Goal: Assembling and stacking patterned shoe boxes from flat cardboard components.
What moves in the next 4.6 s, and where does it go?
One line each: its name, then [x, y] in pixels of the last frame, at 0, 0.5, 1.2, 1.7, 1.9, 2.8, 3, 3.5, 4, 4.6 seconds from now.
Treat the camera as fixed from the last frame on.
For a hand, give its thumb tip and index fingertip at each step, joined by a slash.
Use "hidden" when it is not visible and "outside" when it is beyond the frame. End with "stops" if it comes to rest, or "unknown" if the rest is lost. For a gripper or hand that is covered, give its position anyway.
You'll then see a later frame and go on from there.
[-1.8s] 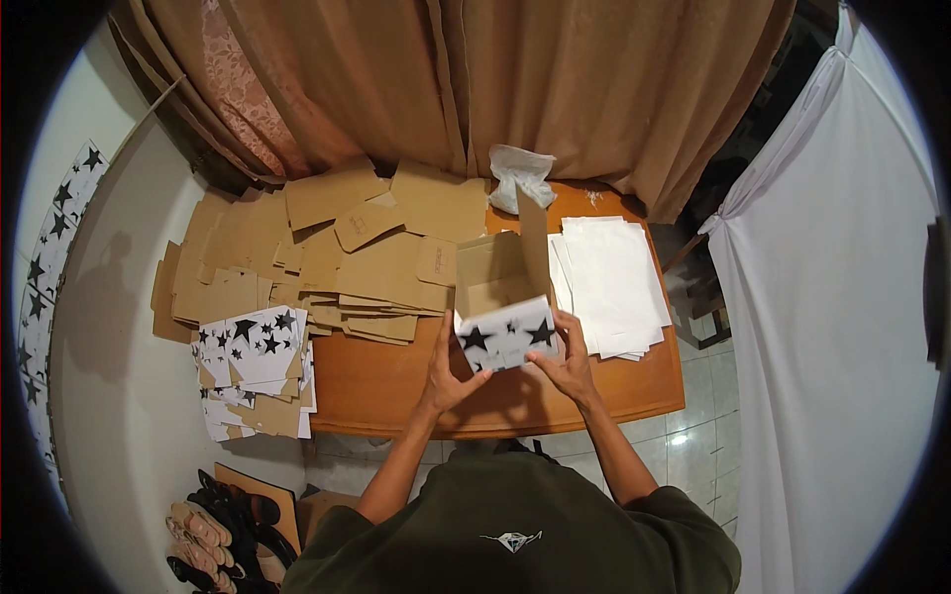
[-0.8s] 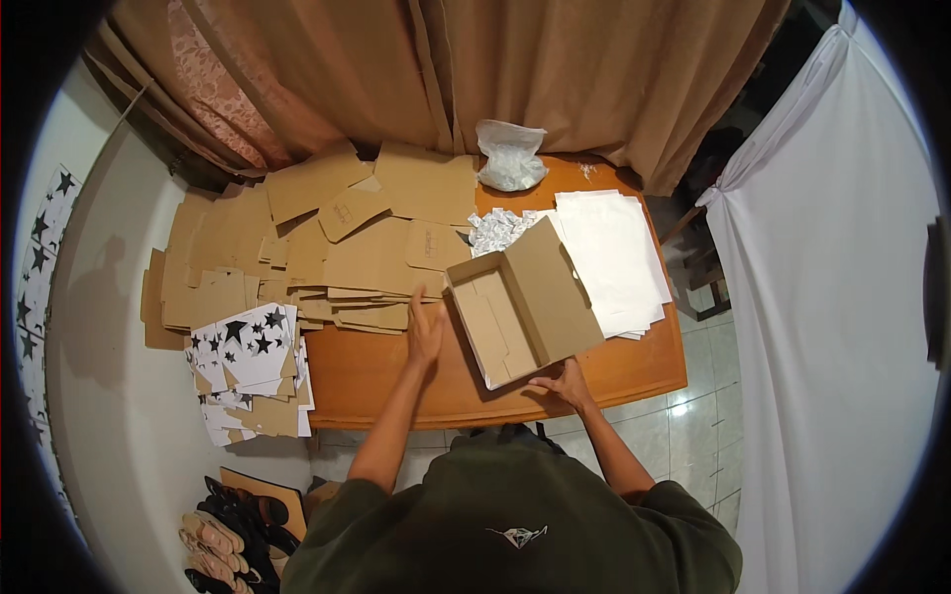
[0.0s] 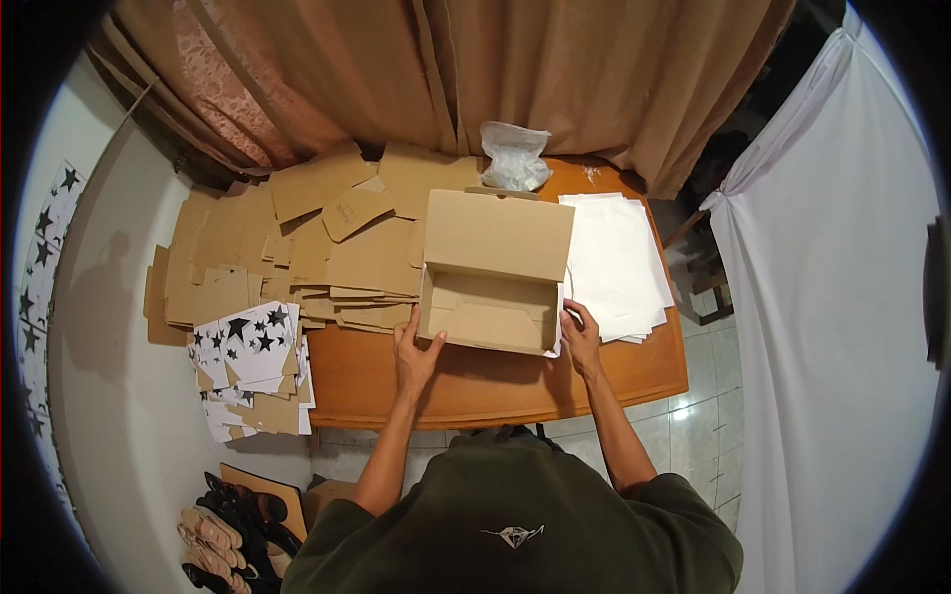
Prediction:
star-patterned shoe box: [492, 307] [493, 325] [496, 330] [487, 327] stops
white tissue paper sheet: [614, 264] [614, 264] [614, 264] [614, 264] [614, 264] [614, 264] [614, 264] [616, 266] [630, 297] [529, 293]
left hand: [441, 334]/[417, 307] [456, 364]/[430, 343] [453, 363]/[438, 344] [447, 364]/[437, 343] [451, 359]/[440, 339] [608, 307]/[599, 295] [611, 309]/[605, 296] [606, 301]/[610, 293] [607, 286]/[623, 281] [403, 315]/[449, 305]
right hand: [562, 314]/[561, 305] [556, 318]/[555, 312] [542, 354]/[560, 315] [544, 349]/[559, 318] [547, 346]/[565, 316] [635, 314]/[647, 297] [637, 309]/[643, 288] [636, 301]/[641, 283] [637, 275]/[629, 284] [587, 288]/[581, 277]

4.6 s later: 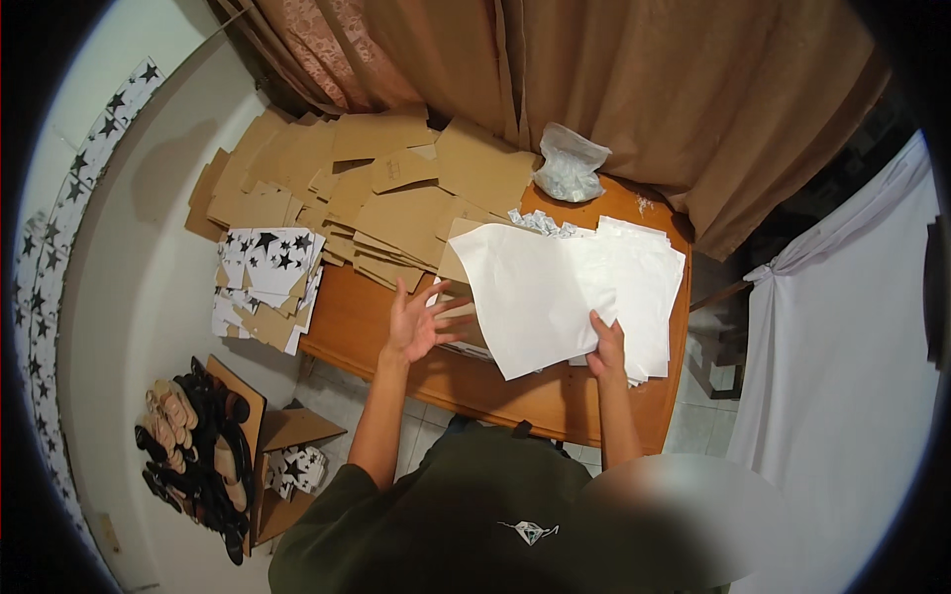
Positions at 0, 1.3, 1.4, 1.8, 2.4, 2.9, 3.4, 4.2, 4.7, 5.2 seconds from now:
white tissue paper sheet: [532, 297] [487, 316] [487, 320] [477, 339] [478, 338] [481, 347] [484, 353] [473, 351] stops
left hand: [398, 273]/[449, 281] [430, 313]/[426, 299] [428, 320]/[423, 306] [417, 333]/[413, 317] [451, 351]/[464, 323] [458, 363]/[476, 328] [458, 369]/[479, 328] [492, 283]/[496, 267] [517, 241]/[518, 235] [521, 257]/[526, 244]
right hand: [592, 313]/[592, 301] [548, 338]/[568, 334] [545, 347]/[565, 342] [547, 368]/[559, 367] [502, 359]/[497, 331] [499, 358]/[494, 333] [504, 360]/[495, 336] [519, 290]/[523, 276] [539, 246]/[540, 237] [529, 259]/[535, 249]

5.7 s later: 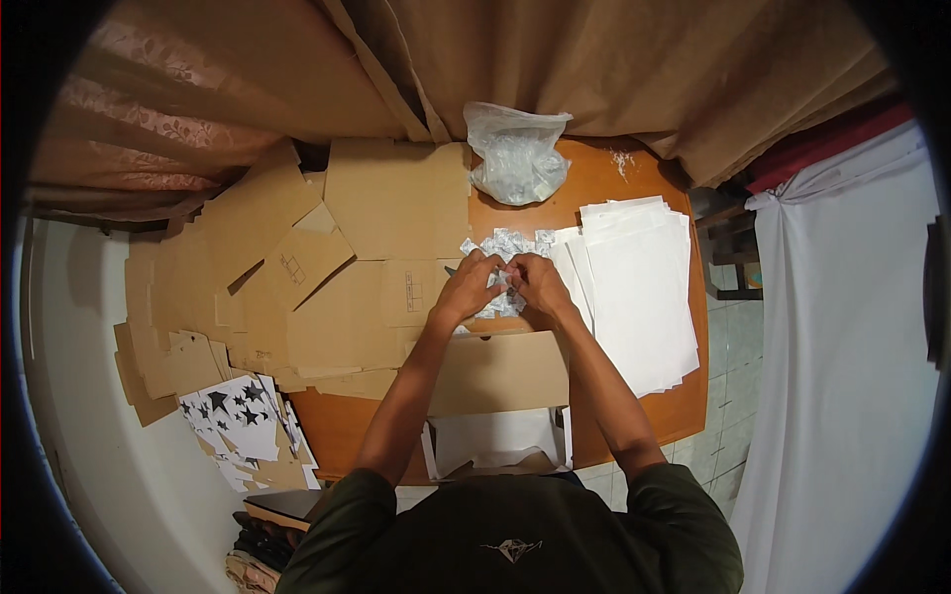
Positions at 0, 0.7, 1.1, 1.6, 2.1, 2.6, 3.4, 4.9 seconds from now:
star-patterned shoe box: [496, 431] [496, 431] [496, 431] [496, 431] [494, 421] [487, 414] [486, 398] [490, 381]
small silica gel packet: [504, 269] [504, 398] [499, 430] [500, 435] [500, 435] hidden hidden hidden
left hand: [501, 287]/[496, 269] [497, 398]/[494, 394] [488, 431]/[492, 423] [474, 379]/[472, 362] [458, 338]/[455, 304] [449, 360]/[448, 344] [467, 423]/[470, 415] [475, 410]/[482, 403]
right hand: [512, 277]/[511, 271] [508, 393]/[511, 389] [515, 426]/[511, 419] [509, 379]/[508, 362] [514, 337]/[525, 289] [521, 347]/[521, 329] [516, 415]/[520, 404] [520, 410]/[517, 401]

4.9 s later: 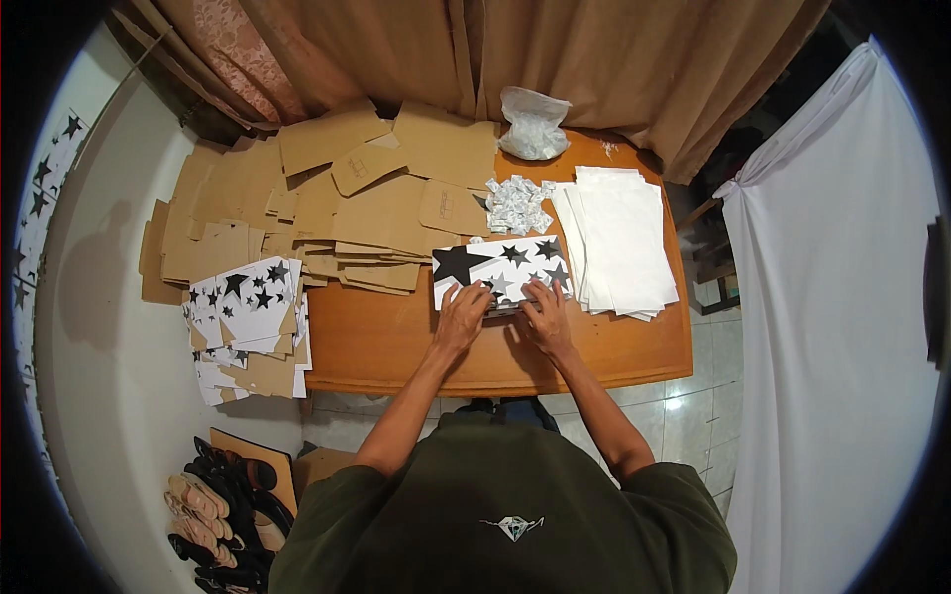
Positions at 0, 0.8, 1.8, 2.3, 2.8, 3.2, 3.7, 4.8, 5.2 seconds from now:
left hand: [482, 306]/[489, 299] [476, 316]/[489, 299] [476, 313]/[483, 300] [467, 319]/[473, 302] [473, 316]/[474, 304] [465, 317]/[469, 303] [482, 315]/[484, 303] [503, 319]/[498, 307] [559, 326]/[536, 318]
right hand: [521, 316]/[520, 300] [525, 310]/[525, 296] [529, 302]/[532, 289] [529, 304]/[531, 291] [528, 307]/[531, 293] [525, 309]/[532, 293] [514, 310]/[530, 291] [543, 297]/[550, 273] [553, 237]/[547, 236]

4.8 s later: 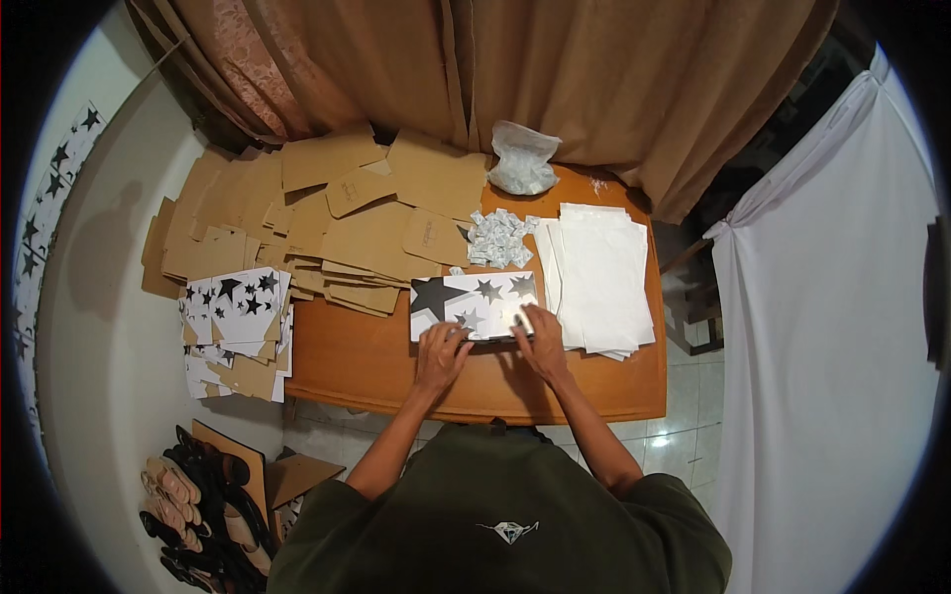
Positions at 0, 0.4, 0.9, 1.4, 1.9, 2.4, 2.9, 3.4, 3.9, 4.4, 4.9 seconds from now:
star-patterned shoe box: [474, 307] [471, 307] [456, 325] [372, 418] [240, 516] hidden hidden hidden hidden hidden hidden
left hand: [470, 349]/[466, 336] [526, 359]/[507, 349] [502, 376]/[454, 366] [416, 457]/[360, 453] [305, 547]/[257, 549] unknown
right hand: [510, 330]/[520, 307] [528, 271]/[524, 269] [513, 324]/[502, 292] [424, 409]/[396, 360] [302, 492]/[255, 446] [115, 428]/[58, 338] unknown

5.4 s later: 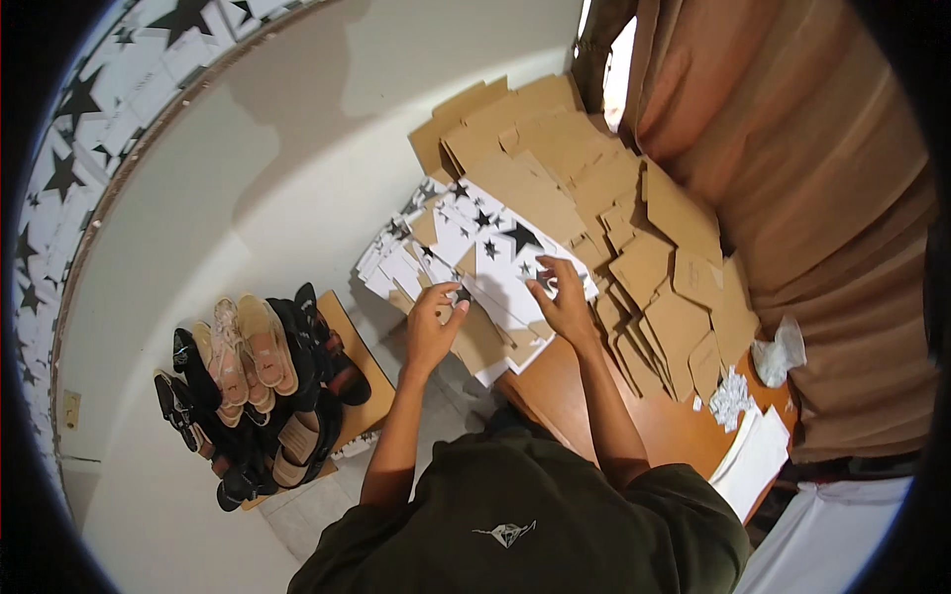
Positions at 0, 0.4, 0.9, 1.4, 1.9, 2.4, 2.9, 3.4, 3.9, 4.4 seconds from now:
star-patterned cardboard box blank: [498, 255] [515, 263] [514, 248] [553, 198] [659, 300] [708, 452] [717, 488] [723, 476] [716, 481] [723, 476]
left hand: [467, 308]/[457, 289] [506, 340]/[498, 324] [497, 320]/[516, 273] [503, 251]/[503, 237] [660, 329]/[647, 334] [735, 441]/[723, 432] [718, 477]/[727, 449] [739, 476]/[746, 411] [741, 482]/[762, 423] [744, 486]/[777, 431]
right hand: [530, 283]/[541, 260] [549, 319]/[568, 309] [563, 288]/[565, 293] [569, 306]/[588, 269] [602, 428]/[665, 374] [727, 511]/[733, 501] [754, 517]/[757, 507] [760, 504]/[771, 493] [739, 500]/[776, 471] [752, 495]/[806, 457]

